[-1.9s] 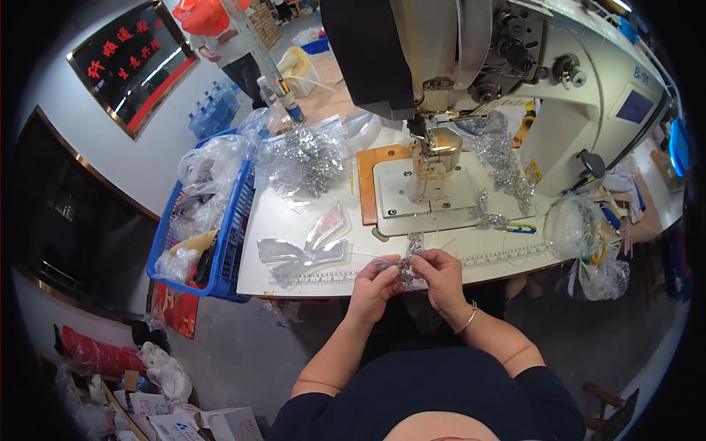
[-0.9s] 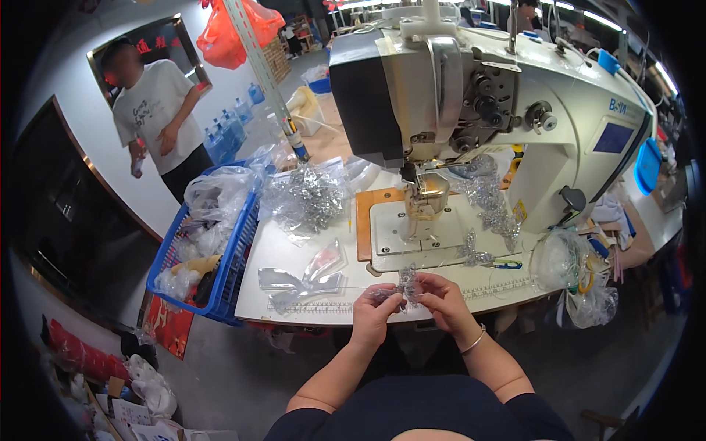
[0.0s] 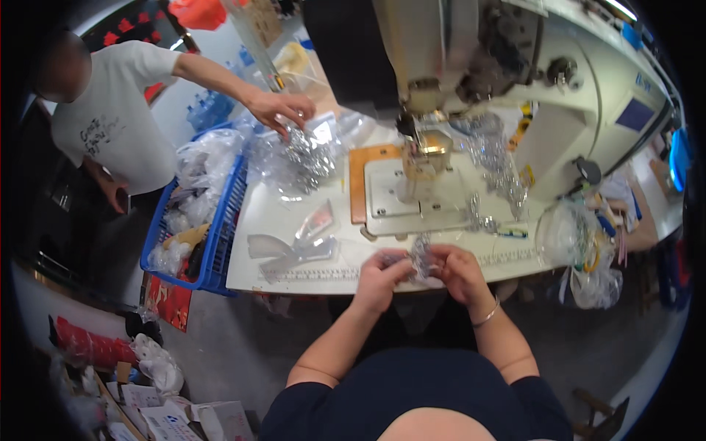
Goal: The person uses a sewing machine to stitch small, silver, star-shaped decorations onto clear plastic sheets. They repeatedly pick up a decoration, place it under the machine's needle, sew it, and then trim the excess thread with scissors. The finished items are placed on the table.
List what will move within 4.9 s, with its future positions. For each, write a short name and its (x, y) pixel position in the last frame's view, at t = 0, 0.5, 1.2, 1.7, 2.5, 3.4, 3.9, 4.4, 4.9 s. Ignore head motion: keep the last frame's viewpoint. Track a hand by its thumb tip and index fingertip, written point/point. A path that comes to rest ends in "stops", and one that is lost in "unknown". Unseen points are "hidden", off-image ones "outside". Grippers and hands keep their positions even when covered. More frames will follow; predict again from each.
silver butterfly decoration on clear plastic bow: (416, 259) (412, 266) (401, 259) (412, 259) (418, 274) (405, 267) stops
left hand: (407, 264)/(405, 255) (405, 269)/(405, 257) (395, 265)/(392, 255) (405, 268)/(401, 252) (409, 280)/(413, 256) (393, 271)/(397, 254) stops
right hand: (449, 258)/(431, 248) (424, 261)/(432, 265) (439, 257)/(430, 243) (424, 260)/(431, 242) (434, 262)/(442, 259) (422, 265)/(429, 261) (422, 264)/(430, 261) (420, 260)/(425, 256) (418, 259)/(424, 257)

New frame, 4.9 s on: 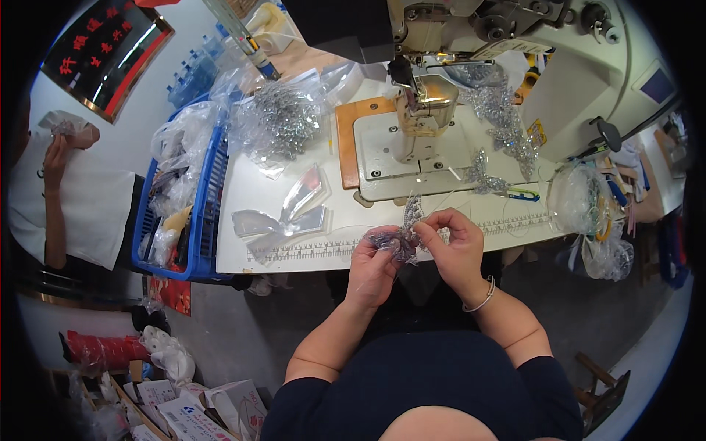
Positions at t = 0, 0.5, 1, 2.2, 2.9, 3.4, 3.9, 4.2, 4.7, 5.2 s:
silver butterfly decoration on clear plastic bow: (404, 238) (403, 239) (405, 238) (390, 224) (384, 226) (380, 248) (428, 235) (423, 252) (387, 221) (402, 232)
left hand: (393, 244)/(394, 229) (392, 244)/(392, 228) (388, 247)/(393, 226) (384, 228)/(373, 215) (383, 234)/(376, 224) (387, 244)/(382, 243) (416, 289)/(417, 248) (417, 254)/(421, 231) (385, 228)/(383, 215) (390, 232)/(397, 221)
right hand: (420, 228)/(426, 225) (419, 229)/(424, 226) (419, 233)/(428, 229) (415, 232)/(408, 216) (443, 226)/(425, 214) (438, 252)/(413, 243) (432, 228)/(430, 232) (414, 243)/(421, 234) (438, 229)/(437, 215) (416, 230)/(427, 228)

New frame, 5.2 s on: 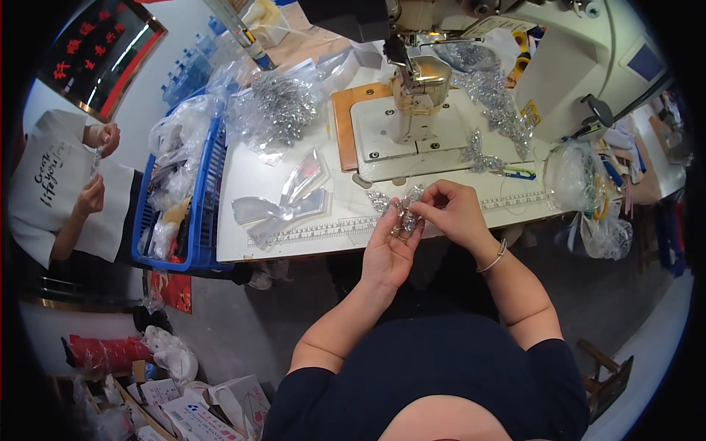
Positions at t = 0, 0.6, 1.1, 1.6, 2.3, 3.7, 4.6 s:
silver butterfly decoration on clear plastic bow: (402, 211) (401, 221) (404, 224) (396, 231) (400, 221) (433, 220) (420, 228)
left hand: (389, 211)/(396, 200) (396, 229)/(394, 208) (394, 234)/(395, 212) (388, 238)/(390, 218) (396, 232)/(394, 213) (413, 246)/(386, 204) (409, 237)/(405, 210)
right hand: (415, 208)/(426, 206) (420, 225)/(426, 214) (420, 227)/(427, 212) (417, 241)/(407, 220) (420, 224)/(421, 220) (445, 208)/(430, 208) (428, 218)/(414, 216)

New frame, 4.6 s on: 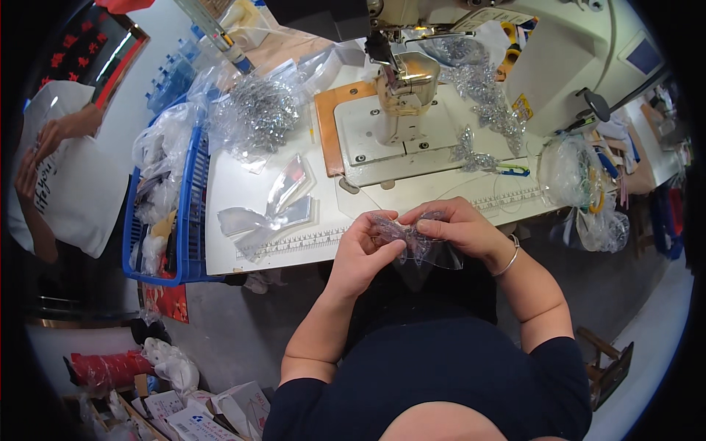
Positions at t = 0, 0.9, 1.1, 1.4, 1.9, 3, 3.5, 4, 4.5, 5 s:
silver butterfly decoration on clear plastic bow: (413, 235) (396, 215) (393, 212) (388, 223) (387, 216) (389, 216) (391, 216) (390, 211) (384, 212) (385, 222)
left hand: (402, 245)/(396, 216) (393, 221)/(375, 209) (391, 219)/(375, 208) (393, 219)/(381, 199) (402, 235)/(391, 202) (383, 220)/(384, 208) (359, 232)/(374, 207) (335, 229)/(369, 202) (376, 237)/(356, 199) (330, 246)/(357, 210)
right hand: (421, 225)/(406, 223) (406, 238)/(409, 195) (404, 222)/(409, 199) (408, 228)/(406, 218) (409, 236)/(396, 220) (409, 225)/(400, 211) (406, 219)/(408, 208) (409, 212)/(410, 204) (402, 214)/(405, 206) (403, 224)/(407, 213)

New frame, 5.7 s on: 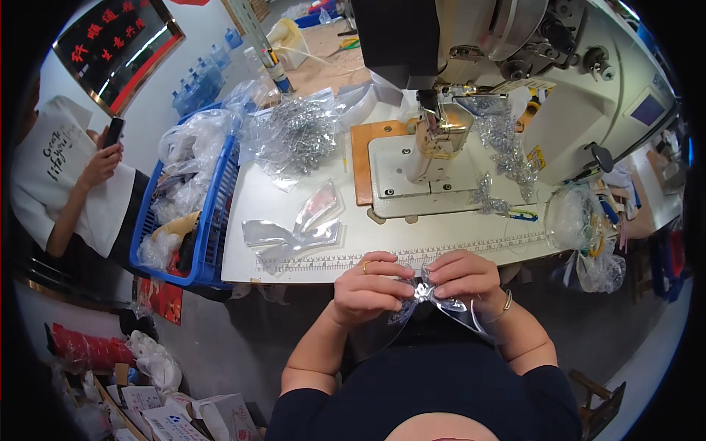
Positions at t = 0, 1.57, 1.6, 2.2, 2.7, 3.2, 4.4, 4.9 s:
silver butterfly decoration on clear plastic bow: (421, 291) (414, 259) (414, 258) (421, 260) (421, 268) (430, 264) (420, 221) (437, 149)
left hand: (402, 302)/(396, 304) (407, 266)/(402, 253) (408, 266)/(403, 252) (415, 271)/(409, 256) (412, 285)/(417, 281) (418, 290)/(418, 284) (428, 267)/(426, 190) (430, 155)/(435, 144)
right hand: (439, 298)/(438, 291) (446, 268)/(433, 250) (445, 271)/(433, 251) (435, 273)/(436, 259) (486, 216)/(479, 200) (447, 255)/(447, 251) (439, 211)/(446, 208) (451, 144)/(459, 147)

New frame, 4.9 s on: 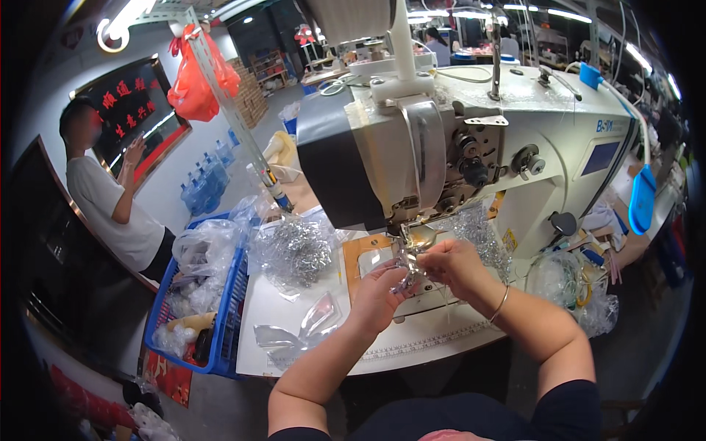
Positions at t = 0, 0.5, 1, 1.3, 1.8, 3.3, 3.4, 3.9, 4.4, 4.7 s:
silver butterfly decoration on clear plastic bow: (408, 262) (399, 246) (399, 244) (397, 247) (399, 245) (396, 352) (399, 351) (403, 353) (404, 355) (391, 348)
green and blue thread snips: hidden hidden hidden hidden hidden (489, 299) (493, 299) (428, 342) (423, 346) (460, 321)
left hand: (402, 270)/(407, 258) (392, 258)/(387, 243) (392, 250)/(380, 240) (392, 249)/(380, 237) (391, 248)/(383, 235) (384, 366)/(389, 368) (387, 372)/(393, 372) (397, 375)/(400, 374) (399, 376)/(402, 376) (389, 353)/(389, 339)
right hand: (420, 257)/(427, 257) (416, 235)/(428, 247) (419, 233)/(425, 243) (422, 234)/(437, 247) (420, 232)/(432, 243) (503, 304)/(498, 294) (509, 300)/(503, 291) (442, 353)/(439, 336) (431, 357)/(429, 342) (451, 327)/(448, 323)

